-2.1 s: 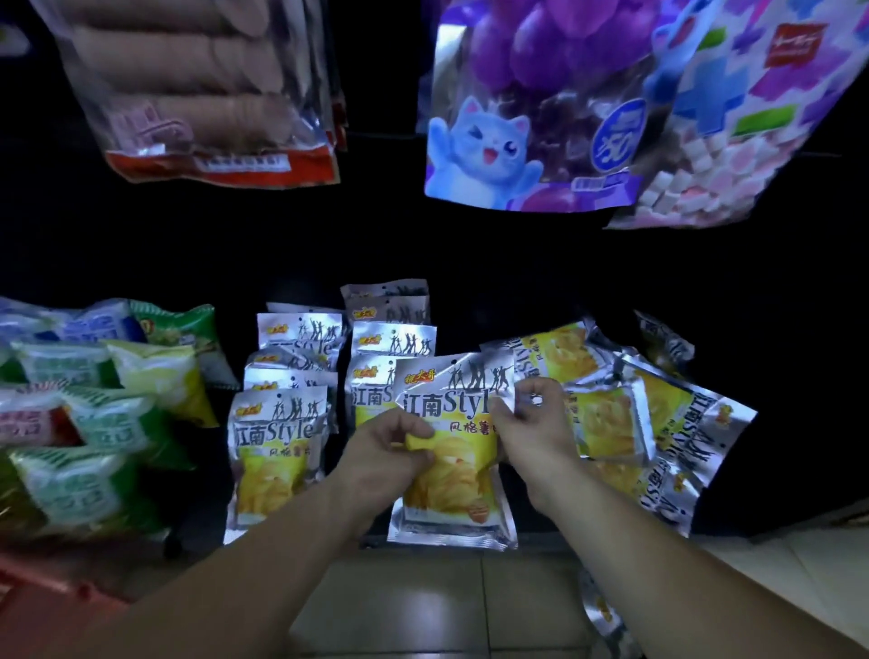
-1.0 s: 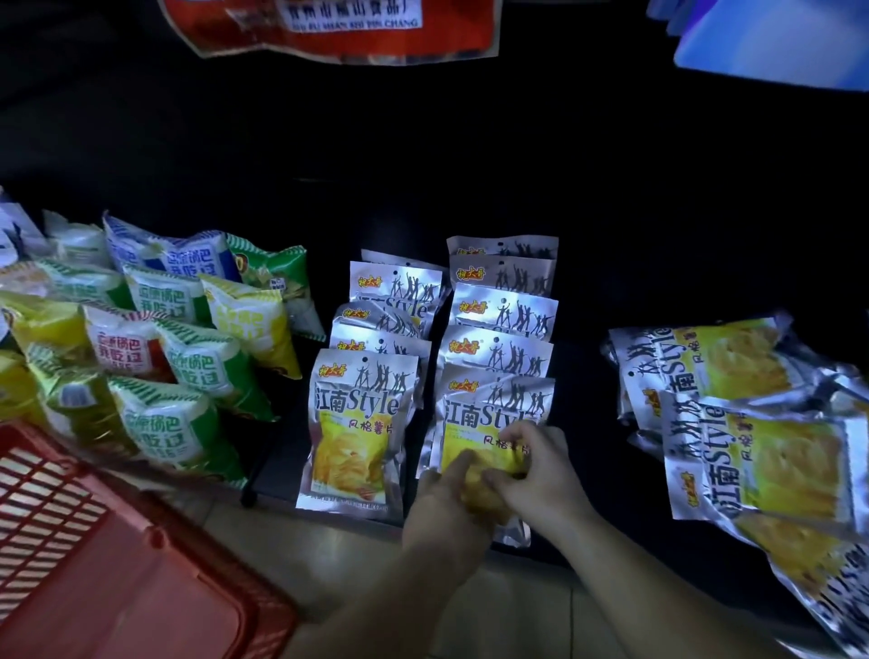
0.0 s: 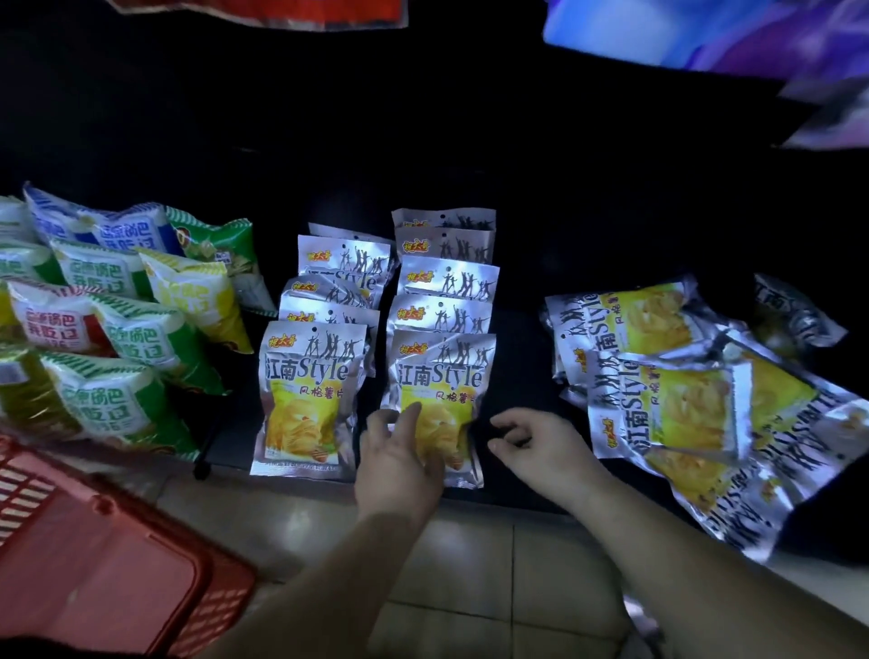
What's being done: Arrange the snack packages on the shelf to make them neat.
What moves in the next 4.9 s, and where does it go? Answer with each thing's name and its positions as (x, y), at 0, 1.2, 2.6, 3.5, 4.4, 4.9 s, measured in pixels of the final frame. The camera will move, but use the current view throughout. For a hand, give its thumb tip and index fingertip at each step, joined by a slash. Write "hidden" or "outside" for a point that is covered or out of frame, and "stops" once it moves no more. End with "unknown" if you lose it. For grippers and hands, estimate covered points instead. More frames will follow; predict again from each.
silver and yellow chip packet: (642, 625) (724, 633) (717, 465) (741, 441) (769, 433) (787, 482)
left hand: (436, 452)/(419, 406) (719, 591)/(734, 578) (663, 348)/(618, 348) (625, 413)/(608, 394) (634, 443)/(619, 421) (633, 493)/(633, 478)
right hand: (489, 442)/(486, 422) (756, 610)/(738, 568) (697, 446)/(736, 369) (745, 402)/(770, 356) (753, 443)/(786, 357) (769, 500)/(801, 415)

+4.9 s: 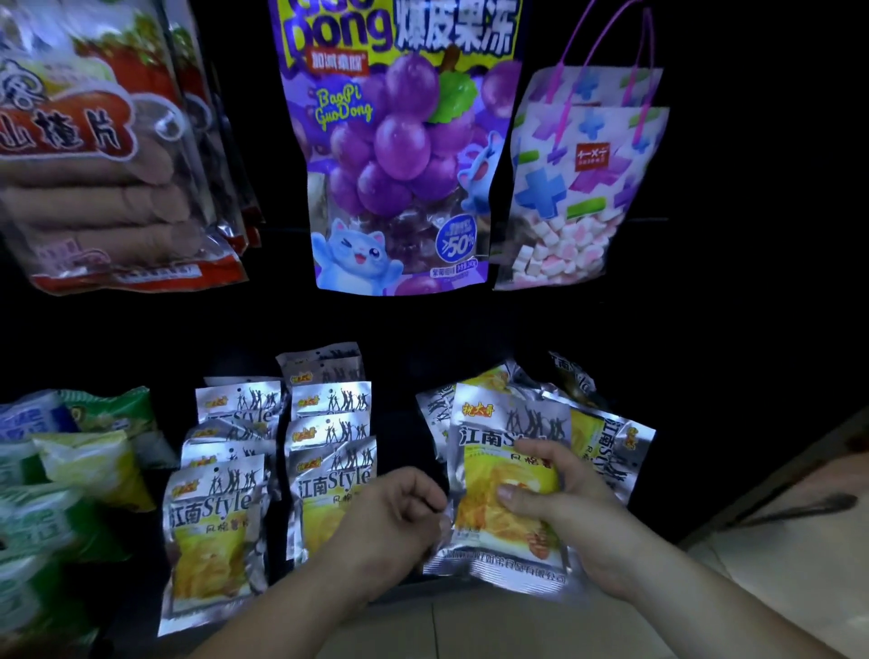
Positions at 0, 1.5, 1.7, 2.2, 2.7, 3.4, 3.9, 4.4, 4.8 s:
silver and yellow chip packet: (506, 486) (425, 426) (432, 435) (437, 397) (432, 394) (419, 395) (409, 410) (405, 355) (405, 355)
silver and yellow chip packet: (475, 387) (490, 411) (505, 426) (515, 414) (515, 414) (515, 414) (499, 425) (507, 421) (470, 403)
silver and yellow chip packet: hidden (533, 482) (552, 494) (541, 503) stops
left hand: (441, 523)/(436, 513) (424, 450)/(412, 413) (429, 460)/(417, 424) (430, 430)/(421, 405) (416, 427)/(418, 398) (435, 444)/(415, 403) (433, 452)/(429, 430) (482, 455)/(491, 444) (446, 373)/(466, 372)
right hand: (497, 500)/(509, 446) (477, 447)/(479, 407) (502, 465)/(497, 424) (452, 420)/(448, 405) (446, 430)/(435, 406) (444, 377)/(432, 400) (457, 401)/(460, 421) (521, 423)/(513, 429) (510, 400)/(529, 417)

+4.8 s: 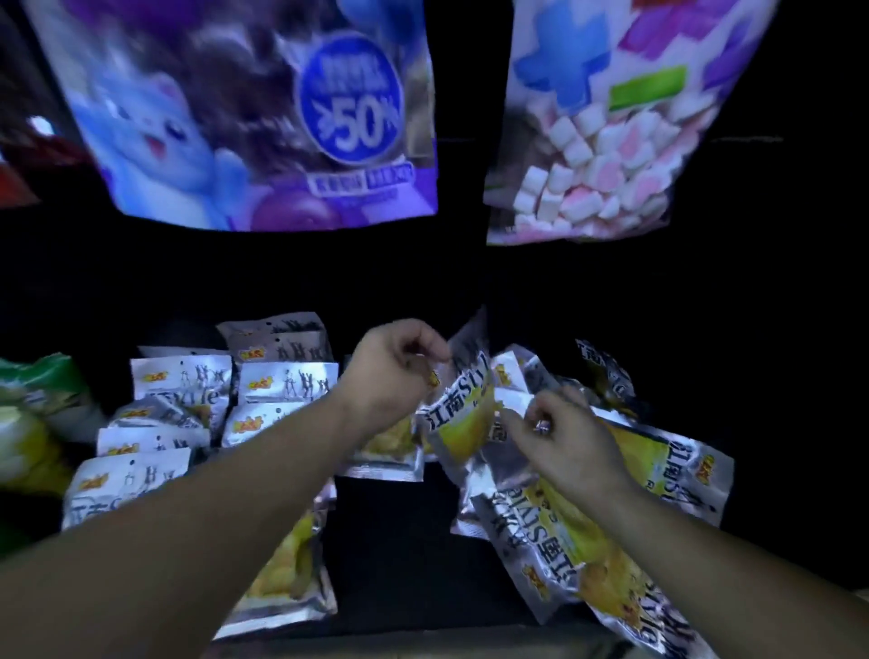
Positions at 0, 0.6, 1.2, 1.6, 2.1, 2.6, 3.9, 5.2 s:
silver and yellow chip packet: (459, 401) (414, 436) (387, 455) (388, 451) (394, 409) (390, 408) (379, 422) (286, 394)
silver and yellow chip packet: hidden (483, 458) (483, 458) (483, 458) (483, 458) (483, 458) (492, 459) (403, 582)
left hand: (415, 363)/(440, 364) (363, 402)/(372, 383) (386, 476)/(368, 416) (394, 477)/(372, 418) (407, 457)/(395, 398) (386, 454)/(384, 397) (426, 467)/(411, 413) (352, 444)/(360, 458)
right hand: (502, 409)/(530, 434) (422, 421)/(431, 405) (400, 394)/(410, 371) (394, 398)/(395, 374) (417, 366)/(396, 346) (421, 397)/(413, 378) (482, 407)/(493, 389) (494, 391)/(545, 340)

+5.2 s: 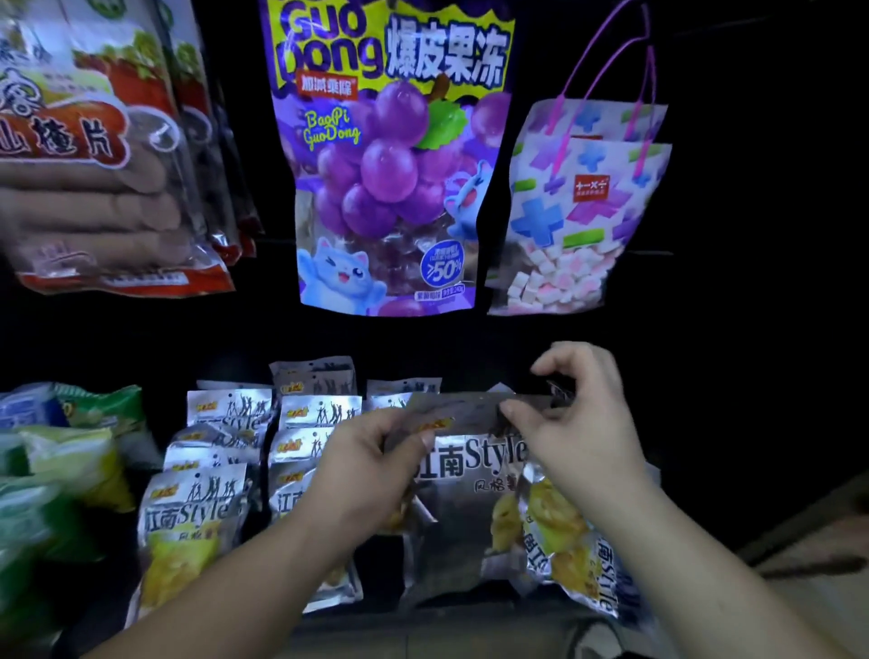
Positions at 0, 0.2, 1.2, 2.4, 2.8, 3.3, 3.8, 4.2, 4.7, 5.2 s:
silver and yellow chip packet: (468, 496) (454, 484) (404, 401) (441, 435) (455, 475) (409, 540) (365, 510) (345, 544) (388, 466) (396, 460)
silver and yellow chip packet: hidden (447, 379) (468, 468) (435, 476) (460, 493) hidden hidden hidden (407, 411) (406, 419)
left hand: (428, 435)/(435, 442) (410, 415)/(400, 441) (431, 433)/(438, 409) (399, 409)/(375, 416) (404, 442)/(410, 420) (367, 530)/(382, 496) (354, 487)/(364, 464) (355, 492)/(369, 457) (369, 526)/(384, 512) (412, 537)/(406, 481)
right hand: (507, 405)/(535, 378) (481, 441)/(520, 421) (451, 452)/(446, 437) (483, 417)/(478, 415) (484, 444)/(474, 420) (450, 514)/(432, 491) (427, 493)/(415, 457) (422, 520)/(411, 459) (419, 475)/(415, 430) (418, 461)/(417, 440)

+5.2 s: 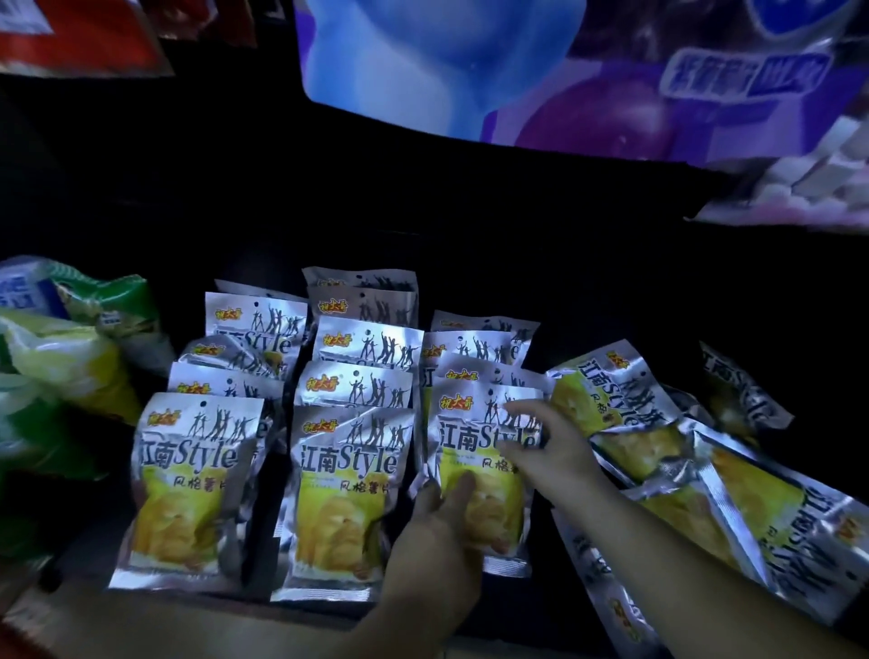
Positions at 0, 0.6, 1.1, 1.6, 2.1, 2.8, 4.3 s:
silver and yellow chip packet: (482, 476) (482, 486) (485, 486) (489, 475) (479, 483) (484, 486) (494, 494)
silver and yellow chip packet: (486, 375) (472, 377) stops
left hand: (475, 545)/(475, 462) (465, 520)/(470, 461) (467, 519)/(474, 458) (467, 517)/(466, 448) (461, 531)/(459, 465) (456, 528)/(466, 464) (611, 572)/(569, 465)
right hand: (495, 437)/(499, 408) (484, 395)/(485, 360) (502, 401)/(493, 367) (509, 403)/(529, 342) (496, 450)/(518, 376) (495, 475)/(506, 404) (624, 529)/(645, 542)

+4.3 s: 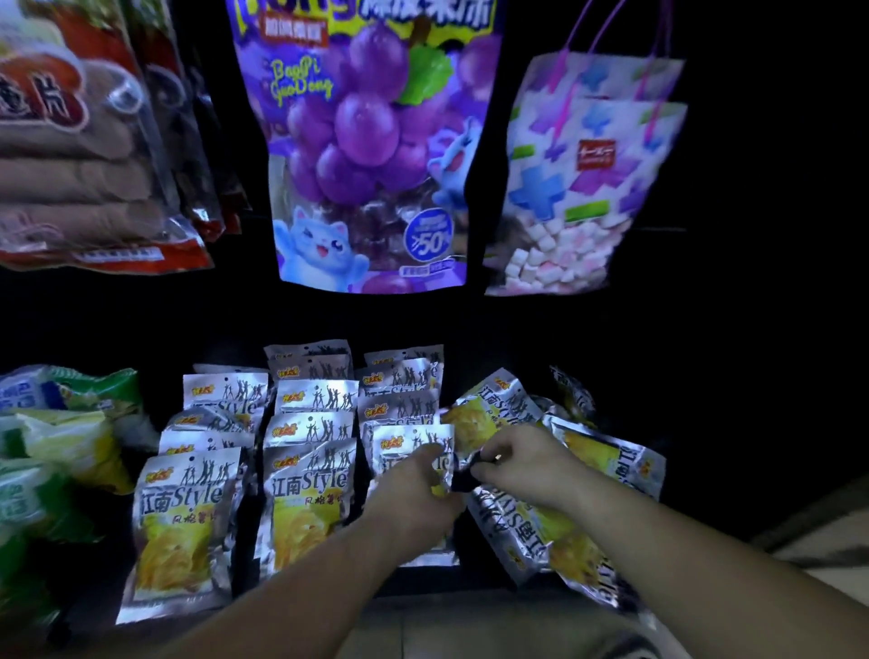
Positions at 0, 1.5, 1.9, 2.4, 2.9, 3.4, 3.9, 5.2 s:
silver and yellow chip packet: (532, 523) (545, 499) (540, 508) (536, 517) (571, 534) (571, 575) (577, 516) (612, 535)
silver and yellow chip packet: (591, 568) (602, 550) (607, 542) (606, 557) (656, 528) (643, 526) (634, 509) (648, 521)
left hand: (463, 487)/(443, 439) (563, 540)/(547, 494) (557, 577)/(545, 510) (526, 598)/(529, 586) (575, 483)/(579, 492) (582, 495)/(583, 484) (593, 452)/(587, 450) (570, 447)/(571, 454)
right hand: (471, 465)/(483, 471) (617, 545)/(619, 548) (627, 572)/(625, 536) (648, 590)/(636, 548) (672, 527)/(641, 475) (664, 519)/(659, 511) (636, 469)/(659, 470) (618, 460)/(640, 456)

